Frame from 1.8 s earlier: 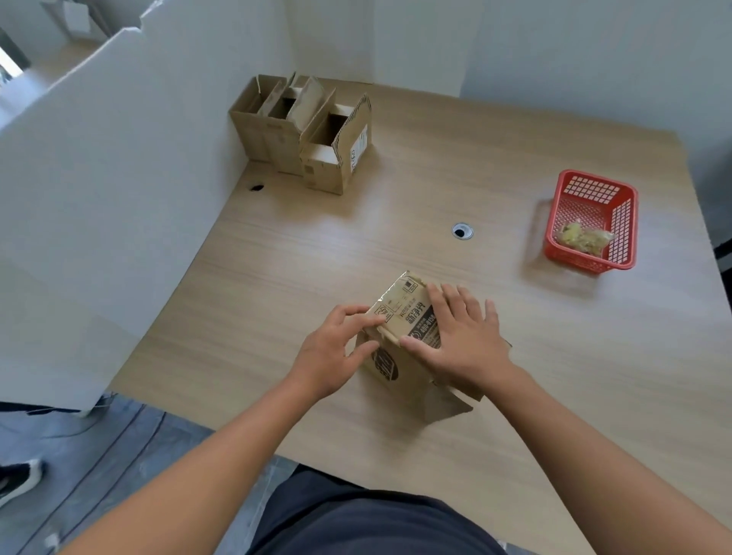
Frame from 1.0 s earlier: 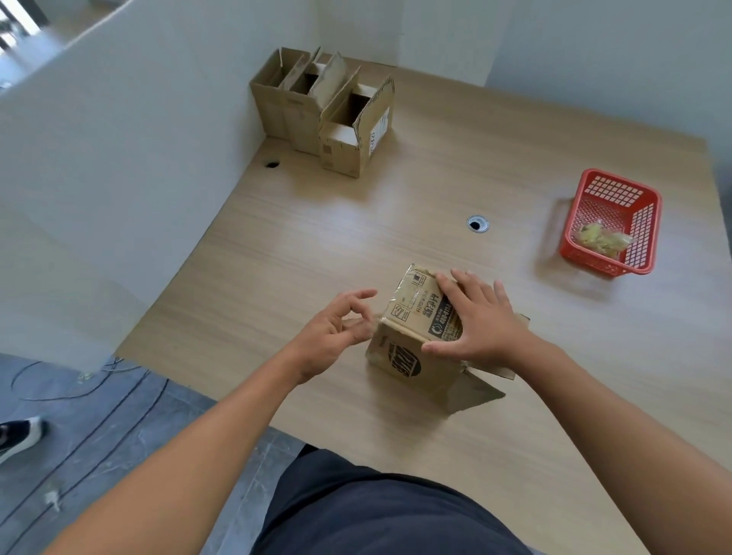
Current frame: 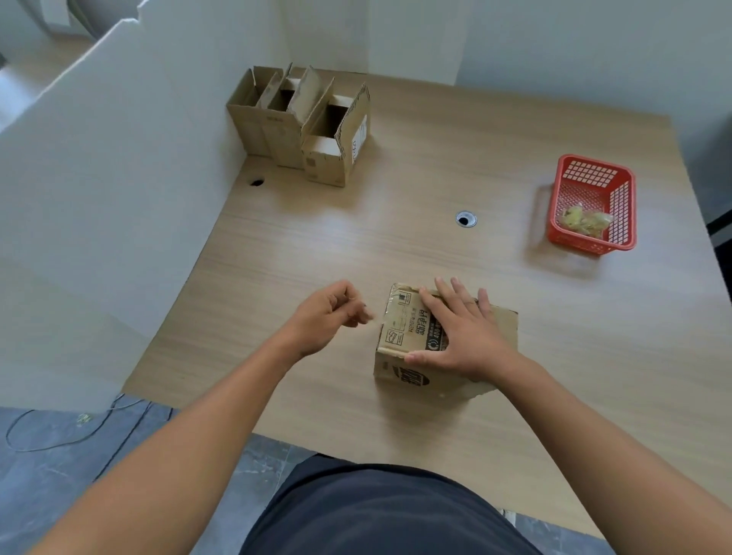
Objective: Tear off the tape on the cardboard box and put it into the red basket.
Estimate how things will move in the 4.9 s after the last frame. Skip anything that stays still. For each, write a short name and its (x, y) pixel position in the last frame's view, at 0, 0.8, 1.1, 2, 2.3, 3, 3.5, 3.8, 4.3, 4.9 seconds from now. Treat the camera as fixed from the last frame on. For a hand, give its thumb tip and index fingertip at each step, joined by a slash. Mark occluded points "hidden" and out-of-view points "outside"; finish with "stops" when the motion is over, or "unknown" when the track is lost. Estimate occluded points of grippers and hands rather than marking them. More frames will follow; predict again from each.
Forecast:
brown cardboard box with dark oval logo: (439, 341) (432, 342) (426, 341) (414, 348) (412, 349) (408, 346) (400, 344) (401, 342) (412, 352) (455, 350)
strip of clear yellowish packing tape: (383, 312) (385, 306) (377, 304) (357, 303) (356, 299) (361, 309) (359, 316) (345, 313) (348, 329) (433, 316)
left hand: (360, 307)/(358, 313) (379, 311)/(385, 323) (381, 329)/(384, 310) (374, 313)/(377, 294) (366, 294)/(366, 303) (369, 294)/(371, 297) (365, 292)/(369, 295) (349, 297)/(351, 297) (366, 339)/(358, 325) (434, 318)/(436, 315)
right hand: (405, 357)/(421, 284) (392, 335)/(426, 287) (388, 329)/(424, 285) (372, 342)/(409, 294) (371, 345)/(407, 296) (367, 346)/(404, 299) (364, 349)/(401, 298) (366, 349)/(401, 303) (353, 329)/(402, 301) (493, 331)/(491, 307)

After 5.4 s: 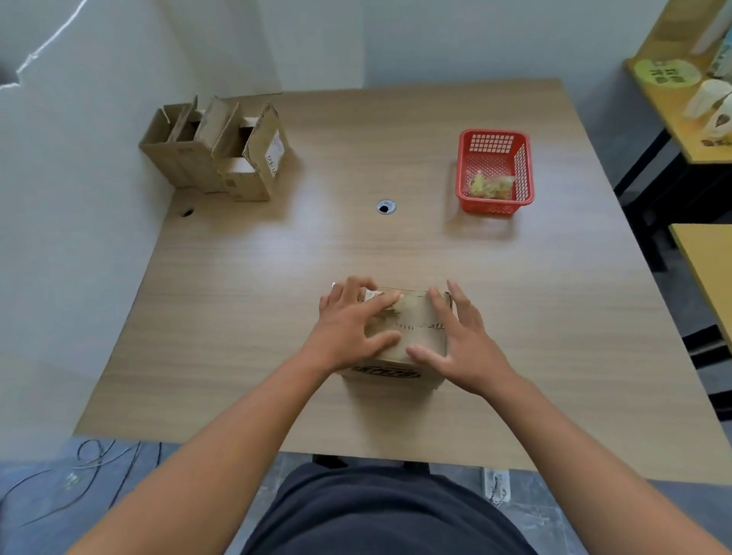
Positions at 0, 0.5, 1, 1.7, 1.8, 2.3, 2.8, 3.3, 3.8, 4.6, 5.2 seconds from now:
brown cardboard box with dark oval logo: (396, 335) (394, 339) (388, 335) (377, 336) (377, 337) (375, 336) (372, 336) (367, 333) (354, 332) (340, 317) (336, 307)
strip of clear yellowish packing tape: (389, 309) (372, 307) (364, 304) (350, 310) (348, 315) (339, 321) (331, 309) (319, 311) (299, 298) (296, 275) (295, 262)
left hand: (399, 328)/(397, 296) (374, 303)/(383, 290) (370, 309)/(369, 304) (350, 314)/(347, 319) (347, 317)/(344, 323) (355, 329)/(325, 291) (341, 314)/(329, 310) (334, 315)/(323, 310) (298, 306)/(290, 328) (282, 297)/(285, 301) (293, 305)/(285, 297)
right hand: (409, 347)/(430, 287) (405, 355)/(411, 297) (398, 352)/(409, 293) (384, 363)/(401, 288) (384, 364)/(400, 289) (380, 362)/(398, 293) (372, 361)/(396, 298) (358, 361)/(392, 300) (354, 353)/(393, 298) (328, 331)/(349, 281) (326, 322)/(351, 275)

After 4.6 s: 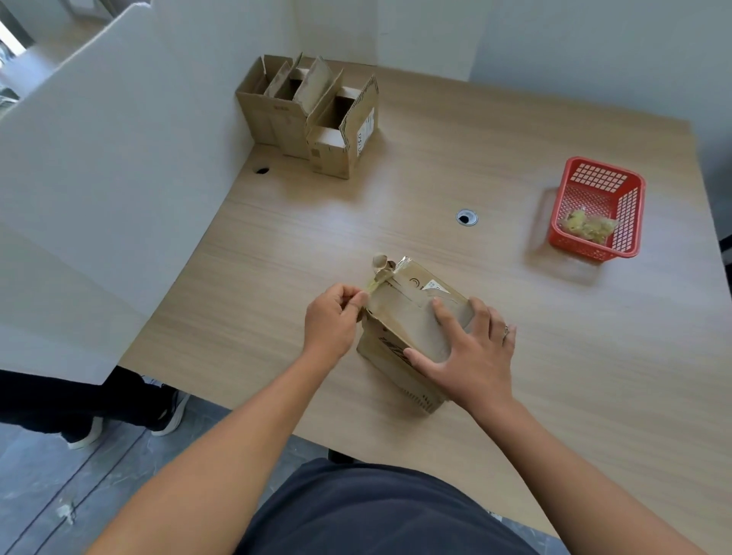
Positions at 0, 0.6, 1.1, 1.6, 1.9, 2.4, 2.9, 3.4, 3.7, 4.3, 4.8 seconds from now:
brown cardboard box with dark oval logo: (419, 334) (416, 321) (409, 321) (394, 363) (386, 367) (390, 363) (397, 362) (397, 360) (395, 360) stops
strip of clear yellowish packing tape: (381, 276) (382, 262) (377, 273) (383, 309) (375, 315) (363, 310) (357, 315) (344, 317) (358, 302) (346, 322) (347, 317)
left hand: (361, 295)/(363, 299) (368, 304)/(363, 296) (353, 299)/(351, 301) (363, 314)/(360, 317) (361, 318)/(361, 319) (335, 292)/(372, 298) (347, 330)/(351, 327) (340, 305)/(350, 304) (375, 305)/(371, 290) (351, 297)/(354, 306) (362, 295)/(361, 300)
right hand: (407, 348)/(436, 298) (405, 336)/(439, 292) (418, 348)/(438, 294) (377, 362)/(414, 307) (369, 356)/(400, 314) (362, 345)/(394, 308) (350, 355)/(395, 305) (347, 353)/(394, 302) (347, 352)/(395, 302) (342, 360)/(385, 305) (343, 357)/(385, 303)

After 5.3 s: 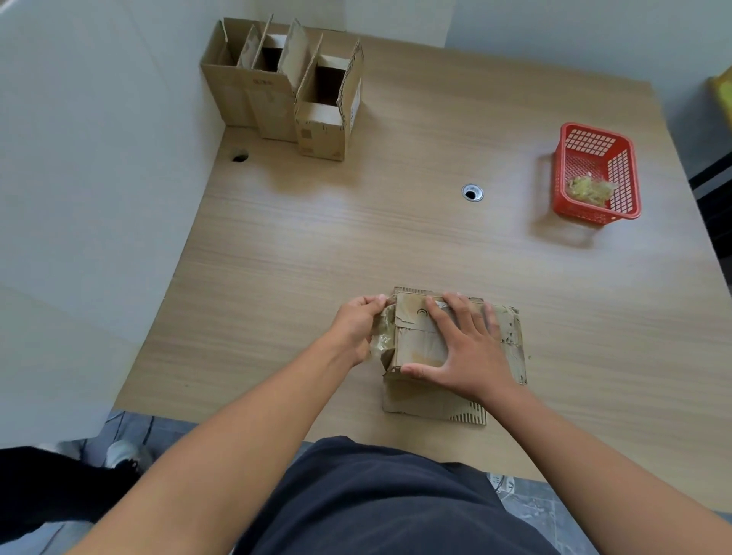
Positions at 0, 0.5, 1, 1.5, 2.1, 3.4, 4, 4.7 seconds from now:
brown cardboard box with dark oval logo: (451, 352) (446, 351) (445, 351) (446, 347) (449, 347) (443, 349) (430, 355) (468, 352)
strip of clear yellowish packing tape: (384, 328) (383, 325) (383, 327) (376, 328) (375, 334) (365, 351) (345, 349) (410, 295)
left hand: (385, 301)/(388, 304) (376, 301)/(391, 303) (372, 300)/(385, 304) (387, 299)/(386, 293) (374, 308)/(383, 311) (368, 359)/(369, 341) (355, 348)/(340, 350) (414, 310)/(388, 288)
right hand: (404, 365)/(427, 296) (403, 366)/(422, 296) (401, 367)/(421, 298) (402, 365)/(422, 298) (397, 364)/(419, 298) (394, 364)/(414, 296) (378, 346)/(413, 286) (447, 346)/(469, 294)

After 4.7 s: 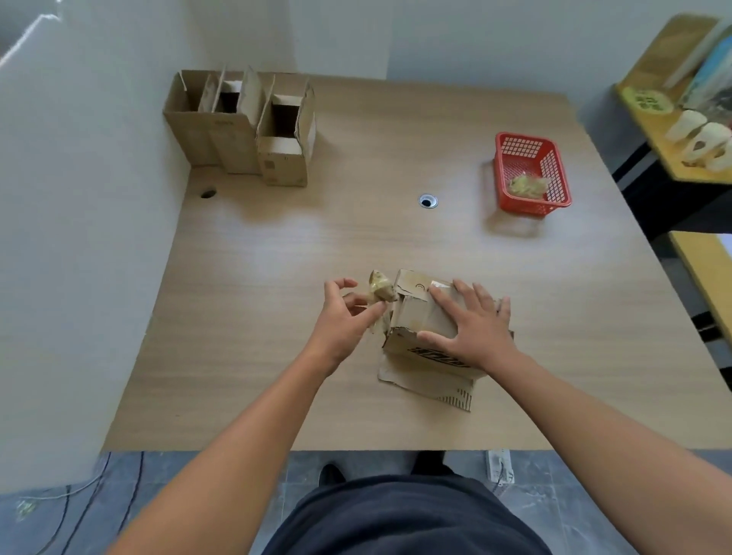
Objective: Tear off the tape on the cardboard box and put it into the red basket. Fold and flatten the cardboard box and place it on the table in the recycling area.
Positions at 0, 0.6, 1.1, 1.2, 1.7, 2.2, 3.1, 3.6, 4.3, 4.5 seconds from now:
brown cardboard box with dark oval logo: (440, 336) (572, 270) (580, 250) (579, 250) (571, 251) (452, 300) (393, 336) (405, 337) (399, 328) (389, 309)
strip of clear yellowish packing tape: (381, 291) (536, 181) (535, 178) stops
left hand: (386, 302)/(361, 287) (542, 188)/(521, 170) (532, 182)/(529, 173) (535, 188)/(526, 180) (531, 197)/(524, 190) (437, 269)/(430, 246) (352, 311)/(356, 300) (382, 319)/(365, 286) (368, 269)/(358, 290) (336, 272)/(338, 286)
right hand: (420, 333)/(434, 285) (561, 248)/(580, 232) (564, 237)/(586, 223) (565, 238)/(585, 222) (567, 236)/(578, 221) (461, 313)/(470, 275) (396, 348)/(425, 303) (466, 329)/(464, 296) (414, 325)/(432, 355) (436, 318)/(441, 316)

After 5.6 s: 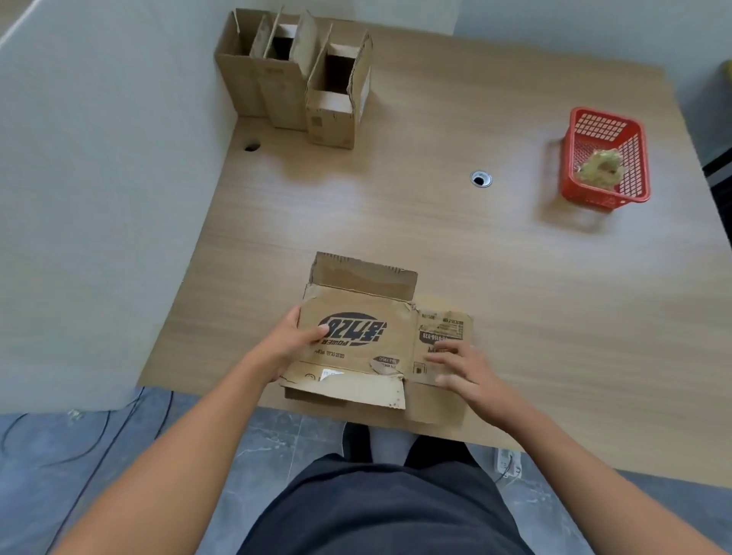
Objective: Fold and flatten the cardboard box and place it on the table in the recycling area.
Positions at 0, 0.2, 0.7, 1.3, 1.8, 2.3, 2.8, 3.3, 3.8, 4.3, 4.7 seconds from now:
brown cardboard box with dark oval logo: (376, 340) (373, 370) (380, 338) (411, 350) (687, 404) outside outside outside outside outside outside
left hand: (329, 329)/(321, 316) (324, 352)/(314, 338) (356, 332)/(320, 299) (371, 344)/(335, 316) (618, 363)/(581, 338) outside outside outside outside outside outside
right hand: (434, 377)/(421, 354) (435, 348)/(464, 333) (405, 351)/(434, 313) (456, 363)/(492, 333) outside outside outside outside outside outside outside

